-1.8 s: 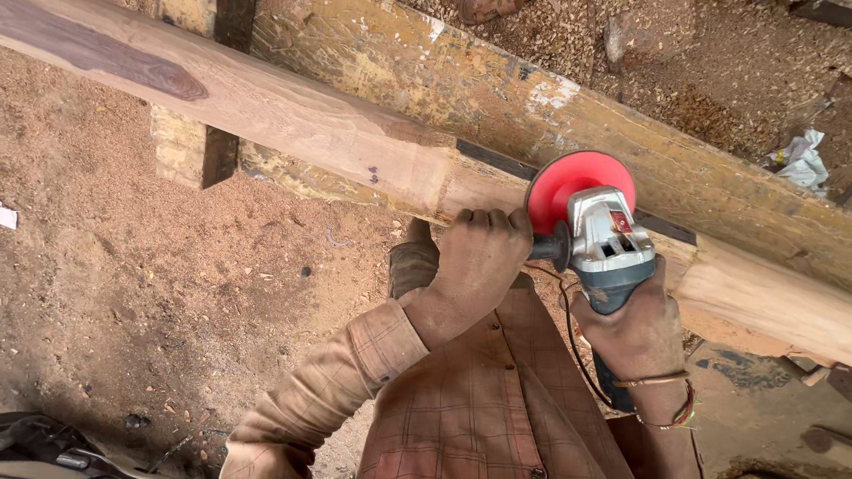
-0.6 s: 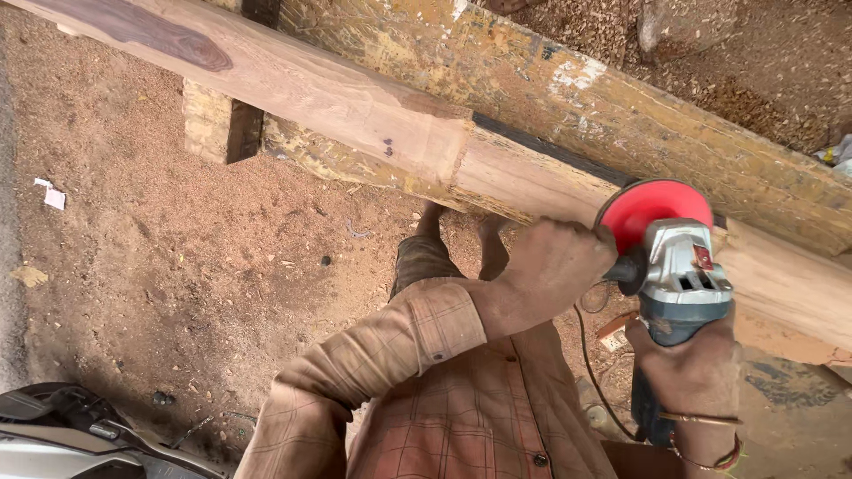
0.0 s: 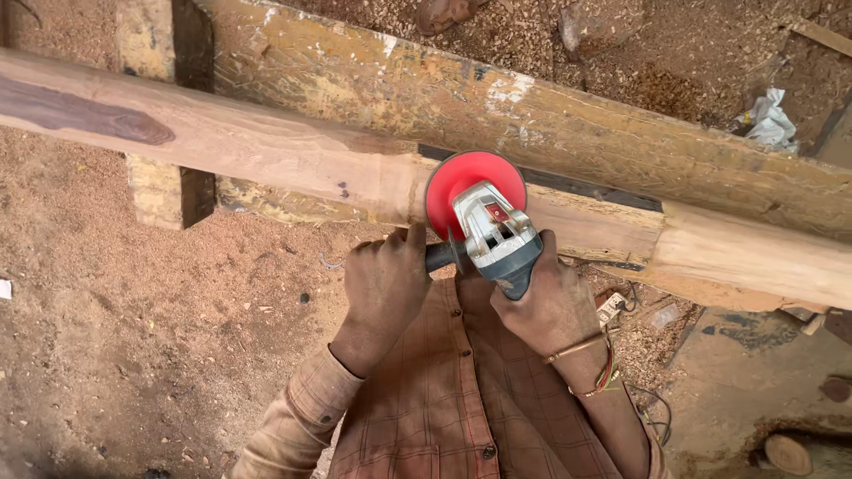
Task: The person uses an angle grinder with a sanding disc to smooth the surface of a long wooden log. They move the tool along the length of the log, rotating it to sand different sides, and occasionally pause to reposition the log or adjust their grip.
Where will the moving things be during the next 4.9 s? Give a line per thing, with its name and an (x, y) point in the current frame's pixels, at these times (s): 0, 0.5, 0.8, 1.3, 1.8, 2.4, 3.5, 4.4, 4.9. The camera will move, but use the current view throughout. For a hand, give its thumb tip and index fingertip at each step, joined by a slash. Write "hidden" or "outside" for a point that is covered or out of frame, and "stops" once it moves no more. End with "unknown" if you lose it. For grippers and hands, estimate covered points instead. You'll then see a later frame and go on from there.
angle grinder with red sanding disc: (495, 230) (681, 301) (654, 309) (522, 246) (481, 235) (634, 241) (711, 250) (588, 250) (471, 249)
left hand: (418, 251)/(414, 243) (598, 272)/(599, 273) (569, 283)/(577, 277) (456, 240)/(463, 226) (414, 254)/(416, 249) (578, 229)/(596, 221) (650, 242)/(673, 231) (539, 259)/(547, 249) (412, 272)/(419, 263)
right hand: (502, 289)/(543, 244) (625, 333)/(686, 324) (599, 319)/(641, 313) (491, 259)/(537, 245) (478, 262)/(518, 245) (580, 264)/(627, 246) (651, 269)/(700, 258) (549, 271)/(594, 254) (461, 276)/(503, 249)

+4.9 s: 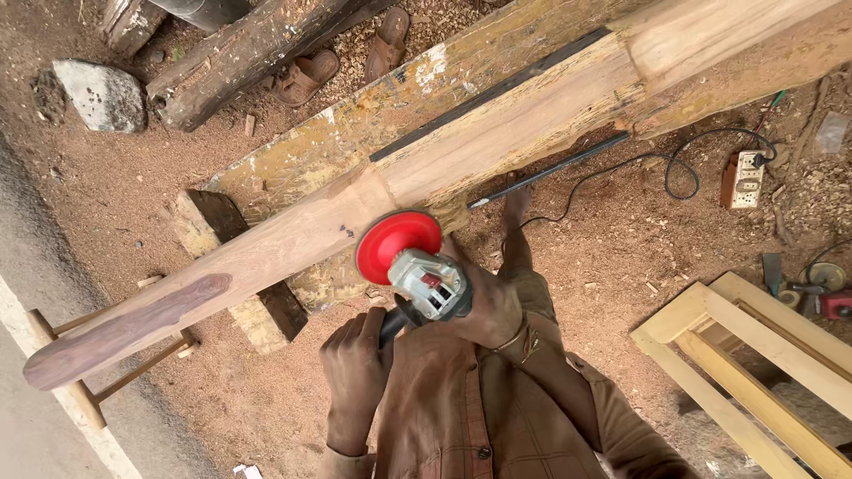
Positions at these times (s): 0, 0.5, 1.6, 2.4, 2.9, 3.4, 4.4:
angle grinder with red sanding disc: (426, 282) (499, 260) (413, 283) (568, 250) (477, 257) (752, 198) (452, 252)
left hand: (384, 327)/(383, 318) (439, 293)/(432, 283) (362, 328)/(361, 318) (483, 292)/(482, 282) (445, 303)/(427, 297) (658, 218)/(645, 209) (399, 293)/(396, 283)
right hand: (435, 307)/(455, 267) (477, 271)/(514, 243) (415, 305)/(441, 267) (565, 307)/(615, 271) (516, 298)/(531, 251) (732, 272)/(778, 251) (471, 299)/(496, 252)

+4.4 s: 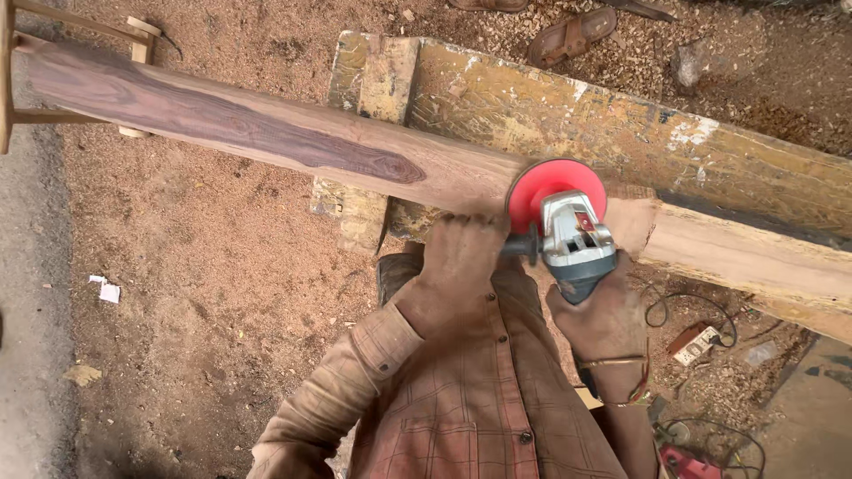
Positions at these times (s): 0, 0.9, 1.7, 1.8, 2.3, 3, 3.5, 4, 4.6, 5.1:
angle grinder with red sanding disc: (575, 234) (520, 246) (479, 240) (445, 226) (580, 248) (321, 214) (534, 260) (551, 245) (337, 236) (634, 273)
left hand: (490, 238)/(495, 226) (439, 242)/(452, 230) (403, 251)/(421, 229) (378, 246)/(387, 238) (506, 260)/(517, 228) (275, 249)/(261, 246) (464, 267)/(479, 247) (474, 254)/(497, 231) (307, 277)/(295, 278) (570, 270)/(603, 251)
right hand: (557, 288)/(607, 260) (505, 286)/(555, 264) (451, 267)/(498, 252) (430, 267)/(473, 243) (552, 298)/(632, 266) (350, 272)/(382, 201) (516, 291)/(573, 269) (514, 263)/(575, 250) (365, 280)/(384, 221) (581, 279)/(633, 275)

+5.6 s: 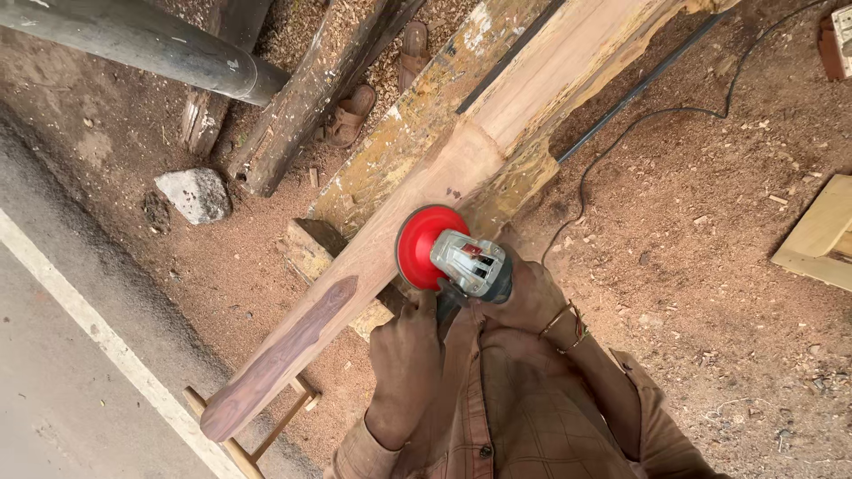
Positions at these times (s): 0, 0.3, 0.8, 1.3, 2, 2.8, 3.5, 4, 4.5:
angle grinder with red sanding disc: (467, 263) (524, 226) (463, 271) (522, 221) (344, 335) (419, 260) (332, 318) (239, 368) (409, 237)
left hand: (442, 312)/(432, 294) (467, 279)/(471, 255) (428, 332)/(428, 307) (462, 266)/(467, 242) (330, 385)/(325, 377) (371, 292)/(370, 271) (305, 361)/(297, 350) (240, 403)/(239, 410) (367, 260)/(372, 260)
right hand: (478, 295)/(494, 241) (508, 259)/(542, 219) (467, 298)/(483, 251) (500, 253)/(533, 215) (368, 355)/(372, 306) (435, 311)/(464, 263) (349, 351)/(366, 309) (262, 387)/(252, 338) (441, 276)/(459, 250)

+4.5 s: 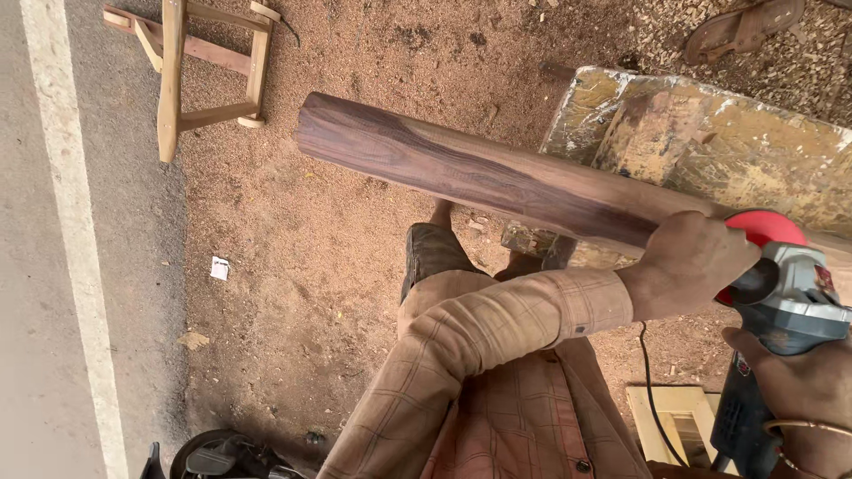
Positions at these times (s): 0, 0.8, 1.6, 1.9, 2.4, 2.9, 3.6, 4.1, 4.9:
angle grinder with red sanding disc: (793, 295) (549, 229) (483, 211) (370, 209) (727, 275) (620, 223) (480, 183) (504, 234) (395, 153)
left hand: (724, 264)/(721, 265) (465, 249)/(465, 236) (413, 220)/(409, 203) (338, 231)/(331, 232) (648, 246)/(644, 243) (533, 218)/(530, 211) (410, 206)/(407, 197) (442, 242)/(436, 228) (341, 198)/(333, 184)
right hand: (730, 329)/(771, 328) (545, 279)/(600, 237) (477, 256)/(533, 213) (399, 248)/(414, 200) (672, 297)/(752, 278) (586, 259)/(658, 230) (469, 226)/(519, 180) (492, 266)/(541, 238) (419, 216)/(450, 153)

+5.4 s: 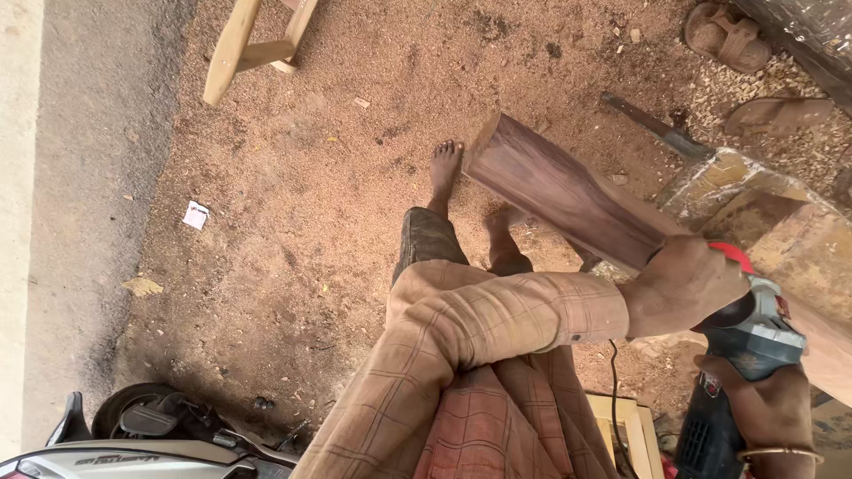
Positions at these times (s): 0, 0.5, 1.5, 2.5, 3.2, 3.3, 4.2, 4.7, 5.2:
angle grinder with red sanding disc: (759, 323) (563, 202) (569, 244) (824, 412) (842, 415) (837, 419) (659, 308) (559, 224) (691, 361)
left hand: (707, 282)/(695, 281) (476, 215)/(475, 219) (537, 233)/(514, 247) (832, 394)/(843, 395) (849, 399)/outside (840, 398)/(848, 395) (626, 297)/(643, 283) (521, 225)/(518, 224) (676, 341)/(689, 339)
right hand: (699, 353)/(715, 339) (551, 268)/(580, 233) (559, 296)/(616, 267) (787, 422)/(810, 422) (801, 430)/(816, 427) (803, 426)/(815, 425) (631, 319)/(664, 323) (557, 273)/(601, 252) (649, 369)/(679, 367)

